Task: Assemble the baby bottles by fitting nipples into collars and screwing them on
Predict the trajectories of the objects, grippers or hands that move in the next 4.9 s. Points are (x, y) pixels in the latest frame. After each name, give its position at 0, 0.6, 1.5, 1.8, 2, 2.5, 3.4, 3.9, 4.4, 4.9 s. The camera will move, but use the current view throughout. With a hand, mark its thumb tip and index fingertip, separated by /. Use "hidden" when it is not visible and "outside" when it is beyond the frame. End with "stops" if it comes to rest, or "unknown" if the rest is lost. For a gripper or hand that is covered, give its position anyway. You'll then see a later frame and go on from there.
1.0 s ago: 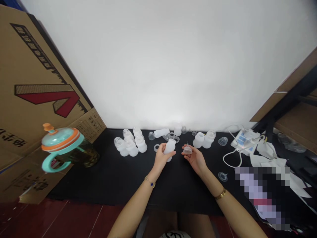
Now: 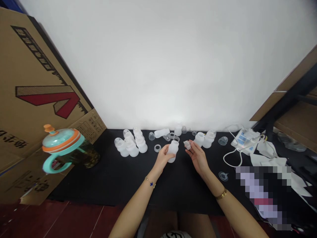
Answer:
frosted white baby bottle body: (173, 151) (177, 153) (178, 155) stops
left hand: (175, 155)/(174, 146) (178, 159)/(178, 148) (182, 158)/(181, 150) (183, 157)/(183, 151) (183, 156)/(183, 152) (183, 156)/(183, 152) (182, 154)/(183, 154) stops

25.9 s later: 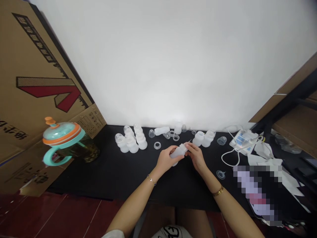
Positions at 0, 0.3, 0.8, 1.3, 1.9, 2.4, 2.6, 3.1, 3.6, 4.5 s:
left hand: (184, 157)/(180, 149) (183, 156)/(179, 149) (183, 155)/(183, 151) stops

